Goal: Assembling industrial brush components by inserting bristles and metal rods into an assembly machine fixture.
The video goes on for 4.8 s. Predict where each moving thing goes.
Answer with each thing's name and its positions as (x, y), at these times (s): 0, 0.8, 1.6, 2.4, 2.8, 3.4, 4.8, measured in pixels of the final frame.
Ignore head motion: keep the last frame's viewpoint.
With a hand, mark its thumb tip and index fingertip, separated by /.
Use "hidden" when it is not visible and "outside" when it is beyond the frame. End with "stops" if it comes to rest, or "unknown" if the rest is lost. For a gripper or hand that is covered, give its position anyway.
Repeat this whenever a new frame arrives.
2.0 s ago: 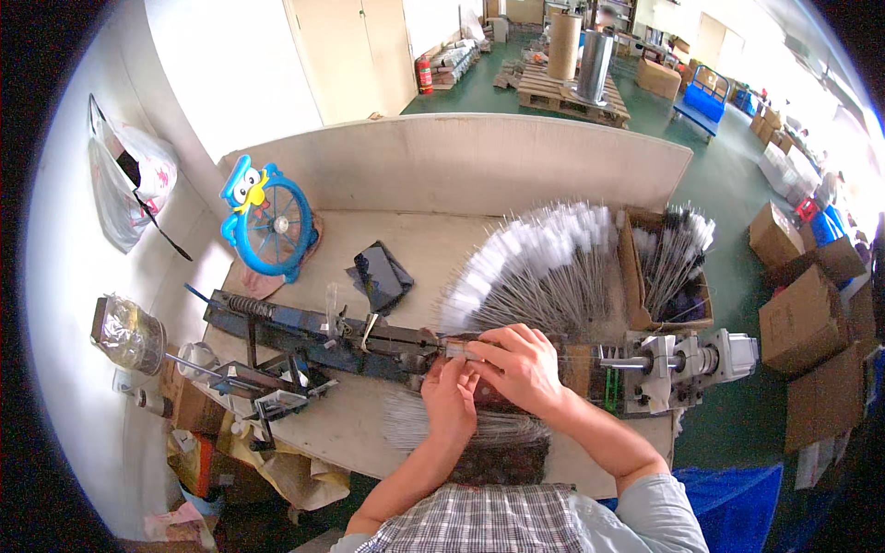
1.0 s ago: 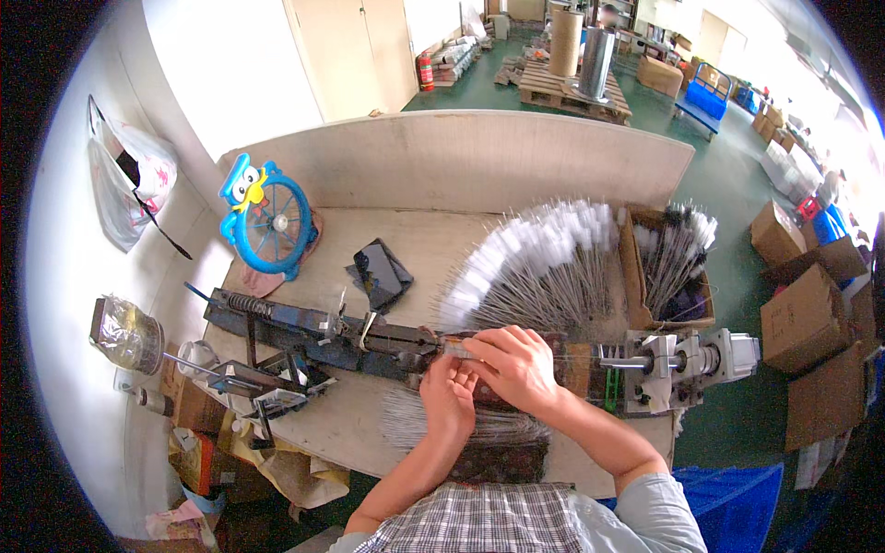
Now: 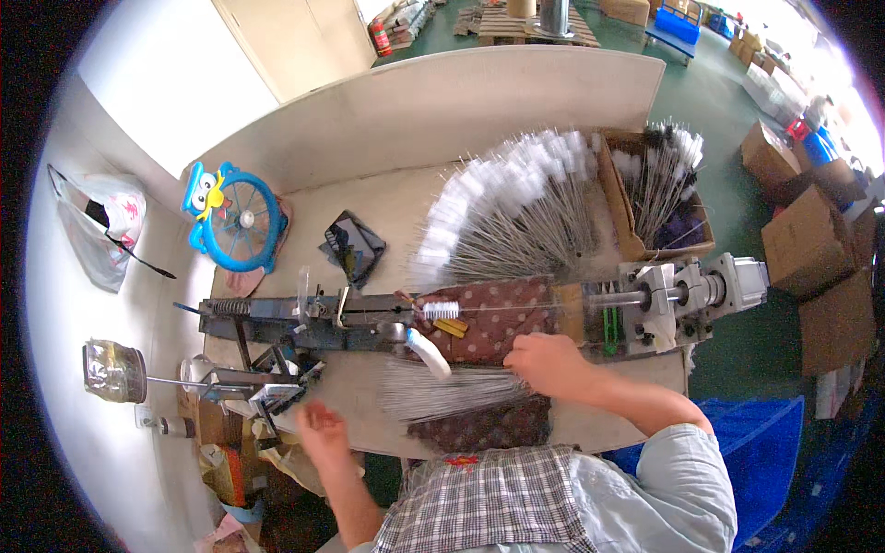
wire brush with white bristles: (449, 310) (449, 310) (499, 340) hidden hidden hidden hidden
metal wire brush stem: hidden hidden hidden hidden (506, 315) (498, 309) (472, 310)
left hand: (296, 409)/(306, 405) (379, 380)/(389, 374) (526, 352)/(529, 338) (525, 317)/(530, 303) (551, 398)/(556, 382) (541, 293)/(556, 302) (434, 343)/(437, 347)
right hand: (522, 374)/(516, 372) (526, 368)/(528, 363) (544, 367)/(535, 354) (557, 355)/(549, 348) (593, 284)/(584, 275) (594, 309)/(589, 291) (434, 318)/(429, 309)

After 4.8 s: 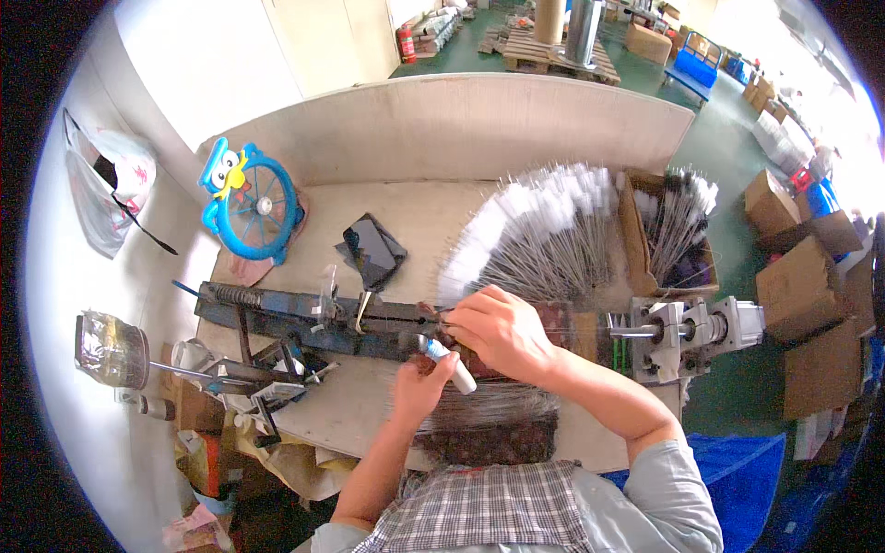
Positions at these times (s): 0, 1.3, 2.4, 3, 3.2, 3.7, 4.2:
small yellow tool: hidden (493, 348) (472, 330) (474, 330) hidden hidden hidden
tuft of white bristles: hidden (350, 375) (457, 327) stops
left hand: (451, 357)/(451, 361) (351, 383)/(356, 387) (451, 335)/(466, 342) (445, 332)/(456, 330) (444, 334)/(448, 334) (454, 333)/(457, 327) (446, 336)/(452, 338)
right hand: (461, 334)/(457, 324) (520, 345)/(506, 331) (475, 327)/(475, 318) (469, 339)/(472, 311) (466, 343)/(459, 325) (473, 344)/(464, 324) (476, 345)/(470, 326)

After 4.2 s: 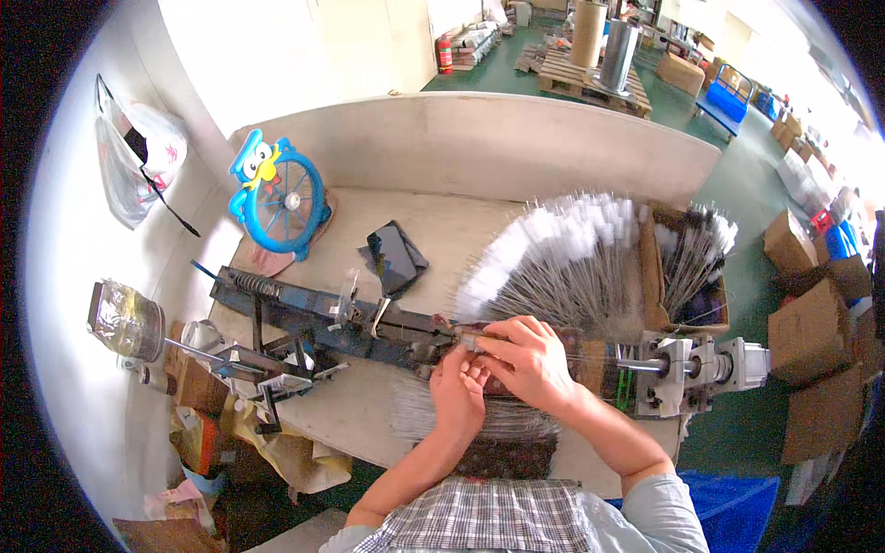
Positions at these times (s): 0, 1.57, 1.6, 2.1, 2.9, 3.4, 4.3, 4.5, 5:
white lever handle: (455, 376) (455, 376) (455, 376) (455, 376) (455, 376) (471, 387) (459, 383) stops
metal wire brush stem: hidden hidden hidden hidden hidden hidden (570, 276) (567, 264) (544, 352)
tuft of white bristles: (469, 341) (476, 344) (476, 344) (489, 345) (489, 345) (489, 345) (500, 339) (488, 344) hidden
left hand: (459, 348)/(465, 351) (454, 346)/(470, 340) (450, 345)/(470, 338) (455, 364)/(467, 354) (266, 410)/(280, 407) (467, 371)/(467, 370) (601, 371)/(607, 354) (597, 362)/(602, 354) (507, 392)/(507, 373)
right hand: (487, 361)/(484, 342) (502, 359)/(506, 338) (507, 360)/(510, 340) (534, 386)/(529, 367) (550, 413)/(556, 404) (579, 431)/(573, 417) (629, 346)/(627, 332) (625, 335)/(627, 329) (567, 362)/(570, 356)

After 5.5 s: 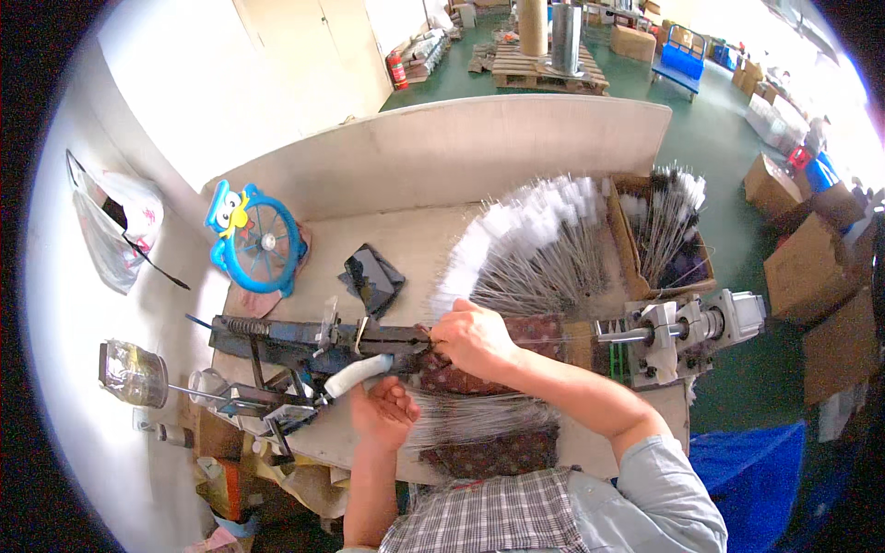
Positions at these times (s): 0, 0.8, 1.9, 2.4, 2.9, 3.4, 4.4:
white lever handle: (357, 375) (445, 379) stops
small yellow tool: (473, 357) (469, 357) (495, 339) (505, 352) (469, 343) hidden hidden
tuft of white bristles: hidden hidden (438, 387) (475, 341) (453, 340) stops
left hand: (358, 376)/(392, 381) (461, 379)/(451, 374) (433, 391)/(439, 392) (472, 351)/(479, 350) (451, 351)/(466, 355) (428, 351)/(447, 345) (441, 350)/(455, 345)
right hand: (441, 347)/(443, 342) (482, 365)/(474, 352) (513, 339)/(507, 324) (525, 350)/(519, 337) (472, 341)/(473, 331) (456, 356)/(458, 331) (467, 355)/(457, 337)

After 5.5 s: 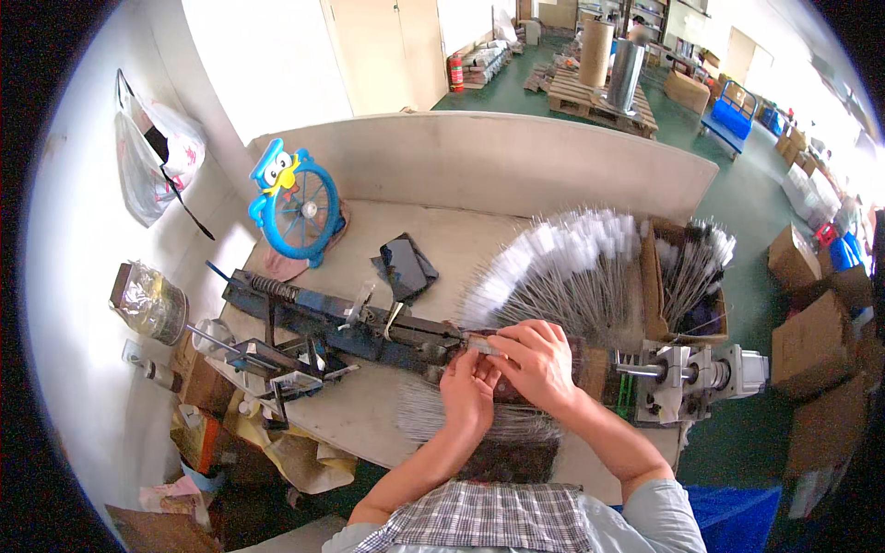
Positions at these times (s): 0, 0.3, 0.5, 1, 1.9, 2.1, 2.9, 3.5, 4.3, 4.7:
white lever handle: (466, 379) (466, 379) (466, 379) (466, 379) (466, 379) (489, 387) (404, 369) (404, 369) (463, 378) (456, 375)
metal wire brush stem: (535, 358) (535, 358) (535, 358) (535, 358) (535, 358) (535, 358) (534, 337) hidden hidden hidden
metal wire brush stem: hidden hidden hidden hidden hidden hidden (561, 313) (542, 357) (530, 356) (530, 356)
left hand: (467, 352)/(474, 352) (439, 349)/(474, 341) (442, 349)/(482, 346) (377, 384)/(387, 380) (455, 386)/(457, 380) (479, 369)/(487, 379) (569, 346)/(569, 343) (449, 388)/(454, 389) (469, 383)/(465, 380) (370, 379)/(375, 381)
right hand: (496, 359)/(497, 342) (516, 365)/(517, 352) (521, 369)/(521, 359) (547, 416)/(542, 410) (559, 420)/(550, 407) (557, 422)/(551, 408) (615, 345)/(613, 336) (470, 355)/(475, 352) (504, 394)/(499, 383) (503, 380)/(493, 368)

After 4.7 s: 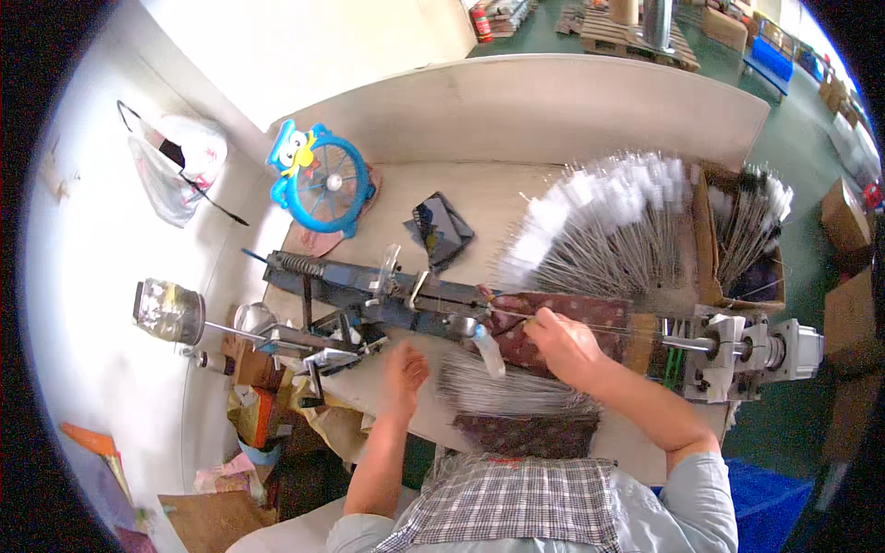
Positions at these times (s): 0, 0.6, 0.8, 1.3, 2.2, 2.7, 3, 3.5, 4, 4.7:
small yellow tool: (533, 341) (544, 358) (559, 322) (553, 330) (526, 318) hidden hidden hidden hidden (520, 327)
tuft of white bristles: hidden (377, 350) (406, 343) (510, 313) (506, 311) (506, 312) (506, 312) (513, 313) stops
left hand: (405, 349)/(412, 350) (377, 356)/(383, 359) (481, 359)/(490, 361) (509, 323)/(517, 321) (493, 319)/(508, 314) (508, 322)/(507, 318) (500, 319)/(501, 323) (511, 322)/(510, 316) (465, 318)/(502, 315) (426, 360)/(434, 349)
right hand: (542, 346)/(530, 333) (550, 364)/(558, 350) (569, 329)/(567, 311) (573, 337)/(568, 325) (514, 326)/(513, 301) (527, 331)/(524, 313) (519, 331)/(514, 312) (533, 330)/(529, 308) (541, 330)/(542, 309) (584, 388)/(583, 385)

